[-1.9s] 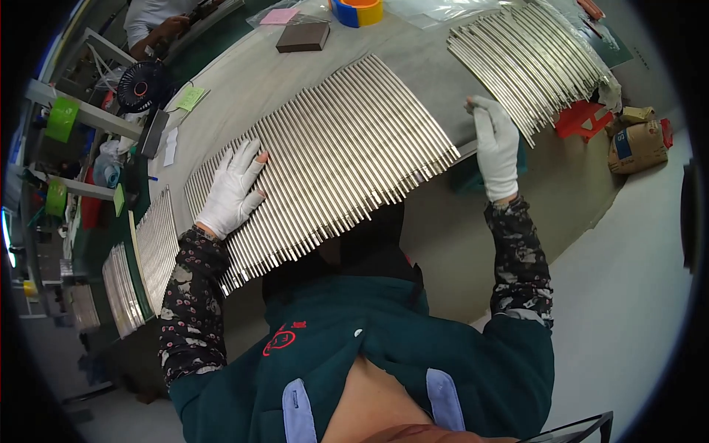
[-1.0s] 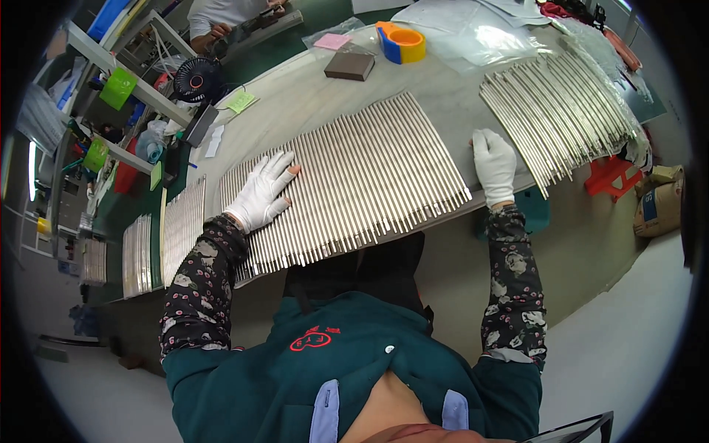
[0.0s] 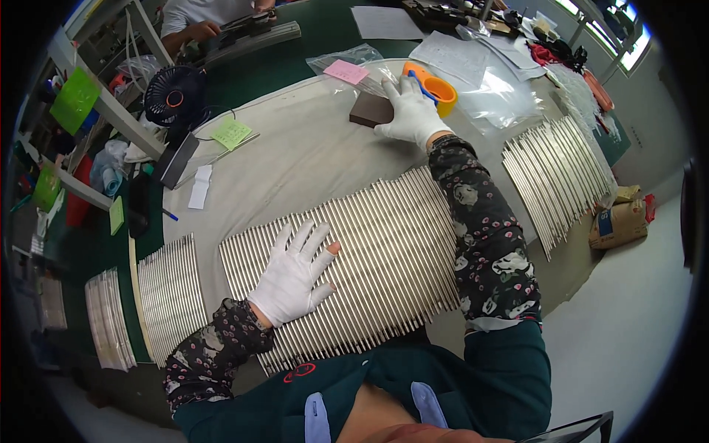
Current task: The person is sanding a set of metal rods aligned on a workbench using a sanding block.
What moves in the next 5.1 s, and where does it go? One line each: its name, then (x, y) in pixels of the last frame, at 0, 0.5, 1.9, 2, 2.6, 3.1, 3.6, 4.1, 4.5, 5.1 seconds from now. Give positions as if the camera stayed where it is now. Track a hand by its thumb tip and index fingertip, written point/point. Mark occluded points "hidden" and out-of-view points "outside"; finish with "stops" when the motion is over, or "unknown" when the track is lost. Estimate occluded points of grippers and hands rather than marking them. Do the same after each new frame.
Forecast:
dark brown sanding block: (371, 110) (401, 107) (484, 252) (475, 227) (475, 228) (515, 280) (502, 283) (492, 274) (508, 288) (486, 246)
wide row of shiny metal rods: (354, 266) (354, 266) (378, 270) (381, 269) stops
left hand: (332, 290)/(334, 246) (329, 294)/(334, 248) (427, 208)/(441, 177) (430, 208)/(443, 177) (435, 215)/(442, 177) (434, 215)/(449, 181) (430, 247)/(453, 201) (431, 249)/(450, 201) (432, 246)/(450, 199) (441, 242)/(456, 195)
right hand: (378, 127)/(385, 82) (412, 133)/(419, 94) (473, 272)/(484, 238) (466, 255)/(476, 221) (470, 254)/(475, 222) (501, 302)/(518, 269) (487, 307)/(504, 274) (481, 291)/(490, 259) (496, 313)/(508, 279) (479, 278)/(489, 245)

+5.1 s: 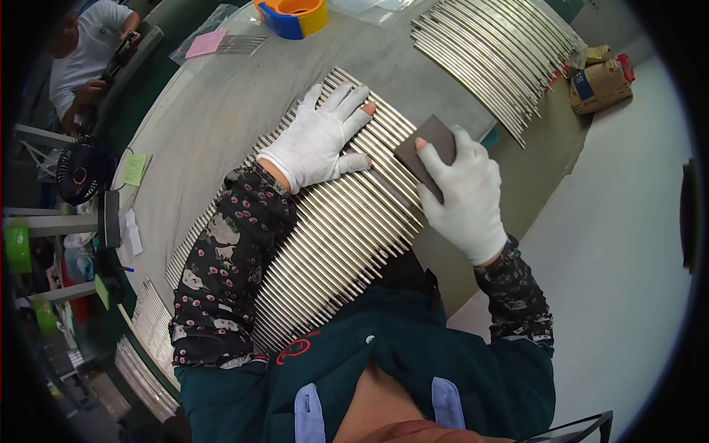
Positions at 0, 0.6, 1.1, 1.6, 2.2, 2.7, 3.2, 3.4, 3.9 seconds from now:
dark brown sanding block: (427, 154) (440, 165) (462, 167) (431, 142) (442, 166) (415, 141) (447, 164) (431, 151) (416, 133)
right hand: (436, 193)/(430, 150) (438, 186)/(429, 147) (464, 199)/(459, 156) (439, 179)/(433, 137) (442, 194)/(439, 154) (420, 171)/(409, 130) (449, 191)/(442, 151) (436, 181)/(427, 141) (422, 166)/(412, 125)

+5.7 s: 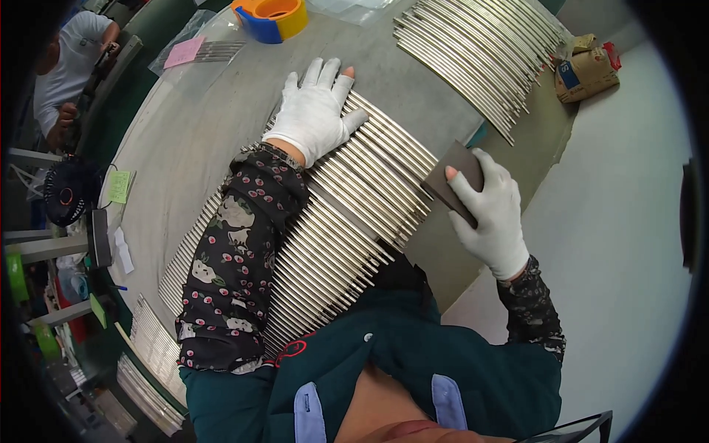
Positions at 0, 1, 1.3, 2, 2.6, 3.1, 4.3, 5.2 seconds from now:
dark brown sanding block: (454, 181) (461, 199) (454, 184) (446, 187) (481, 193) (476, 163) (472, 161) (438, 145)
left hand: (358, 113)/(345, 74) (322, 107)/(300, 71) (354, 118)/(318, 71) (354, 119)/(319, 71) (370, 108)/(348, 66) unknown
right hand: (447, 202)/(440, 163) (463, 227)/(462, 189) (452, 214)/(452, 173) (452, 214)/(443, 175) (478, 220)/(480, 180) (475, 192)/(477, 151) (476, 190)/(470, 151) (446, 176)/(441, 137)

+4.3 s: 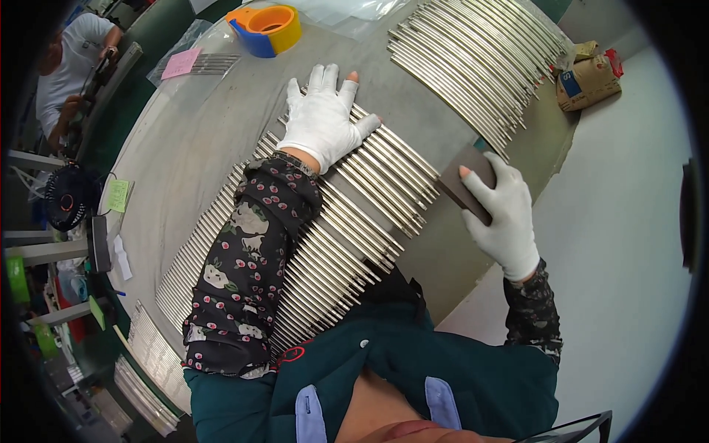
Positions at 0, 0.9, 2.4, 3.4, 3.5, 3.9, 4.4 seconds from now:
dark brown sanding block: (468, 182) (434, 164) (448, 240) (443, 270) (423, 279) (409, 263) (413, 250)
wide row of shiny metal rods: (315, 225) (313, 229) (301, 235) (296, 235) (296, 236) (296, 233) (308, 226)
left hand: (372, 120)/(349, 76) (373, 121)/(351, 75) (307, 151)/(299, 104) (324, 132)/(308, 89) (324, 129)/(307, 86) (324, 130)/(312, 87) (382, 150)/(382, 113)
right hand: (470, 210)/(465, 172) (441, 196)/(436, 157) (446, 269)/(449, 233) (442, 296)/(443, 259) (425, 305)/(423, 271) (409, 291)/(405, 259) (413, 281)/(414, 247)

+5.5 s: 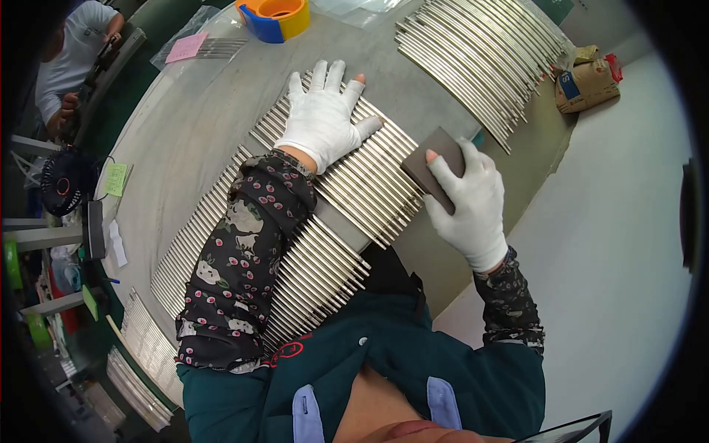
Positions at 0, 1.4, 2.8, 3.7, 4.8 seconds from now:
dark brown sanding block: (433, 166) (444, 214) (460, 185) (466, 213) (472, 216)
right hand: (433, 196)/(431, 156) (445, 243)/(443, 208) (465, 209)/(461, 173) (464, 239)/(471, 204) (466, 243)/(478, 209)

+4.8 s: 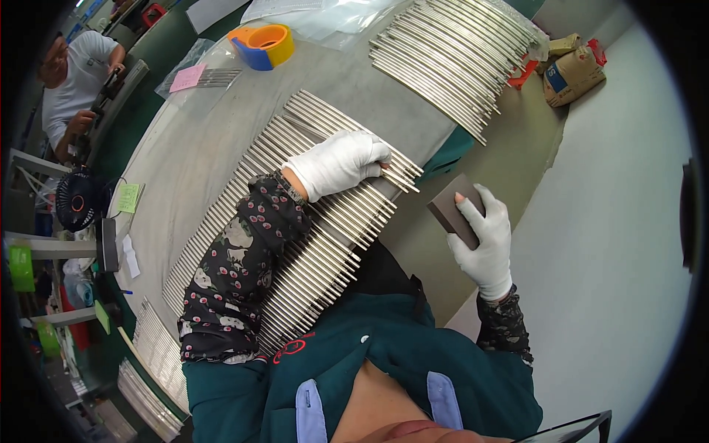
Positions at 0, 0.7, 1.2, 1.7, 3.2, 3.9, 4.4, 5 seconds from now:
dark brown sanding block: (456, 208) (453, 210) hidden hidden (432, 181) (453, 180) (454, 184) (329, 178)
single shiny metal rod: hidden (345, 154) (345, 154) (345, 155) (342, 157) (346, 158) (321, 149) (192, 200)

